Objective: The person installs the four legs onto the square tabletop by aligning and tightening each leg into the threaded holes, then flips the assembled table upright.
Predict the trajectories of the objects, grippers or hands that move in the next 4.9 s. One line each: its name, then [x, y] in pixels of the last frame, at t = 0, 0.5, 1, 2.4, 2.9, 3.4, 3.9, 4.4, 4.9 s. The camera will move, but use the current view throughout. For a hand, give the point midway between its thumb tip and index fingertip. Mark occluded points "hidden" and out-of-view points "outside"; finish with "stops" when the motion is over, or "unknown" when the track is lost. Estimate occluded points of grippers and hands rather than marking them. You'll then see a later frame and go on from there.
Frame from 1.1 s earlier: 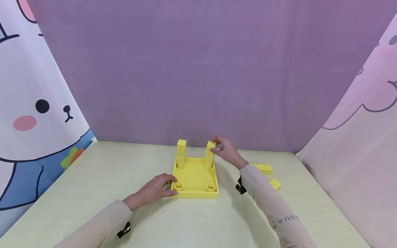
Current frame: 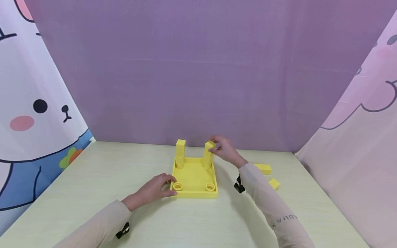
right hand: [207, 146] [207, 146] [207, 146] [208, 146] [208, 146] [208, 146] [208, 146] [213, 145] [222, 148]

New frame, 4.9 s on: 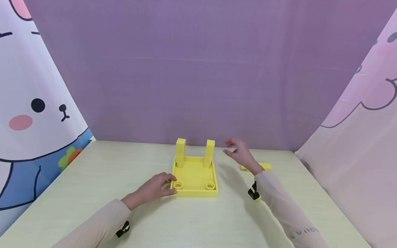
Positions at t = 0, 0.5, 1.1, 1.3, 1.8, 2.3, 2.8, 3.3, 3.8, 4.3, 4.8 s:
right hand: [223, 147] [236, 156] [247, 162] [249, 162] [255, 163] [259, 164] stops

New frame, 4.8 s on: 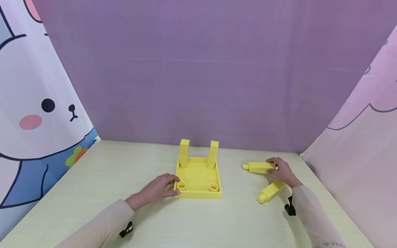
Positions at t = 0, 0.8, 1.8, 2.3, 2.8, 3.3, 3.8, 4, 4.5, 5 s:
yellow square table leg: [260, 167] [259, 165] [255, 161] [253, 160] [251, 158] [249, 159] [243, 158] [239, 158] [226, 161] [211, 164]
left hand: [178, 189] [178, 189] [178, 189] [178, 189] [178, 189] [177, 188] [177, 178] [177, 170] [177, 152] [177, 141]
right hand: [265, 166] [264, 164] [262, 157] [259, 155] [254, 153] [250, 152] [243, 150] [240, 151] [224, 154] [209, 158]

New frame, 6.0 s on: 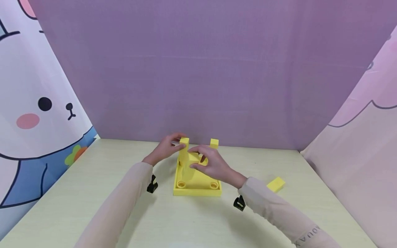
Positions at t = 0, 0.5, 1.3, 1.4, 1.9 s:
yellow square table leg: [190, 168] [187, 170] [184, 173] stops
right hand: [188, 160] [184, 163] [180, 166] stops

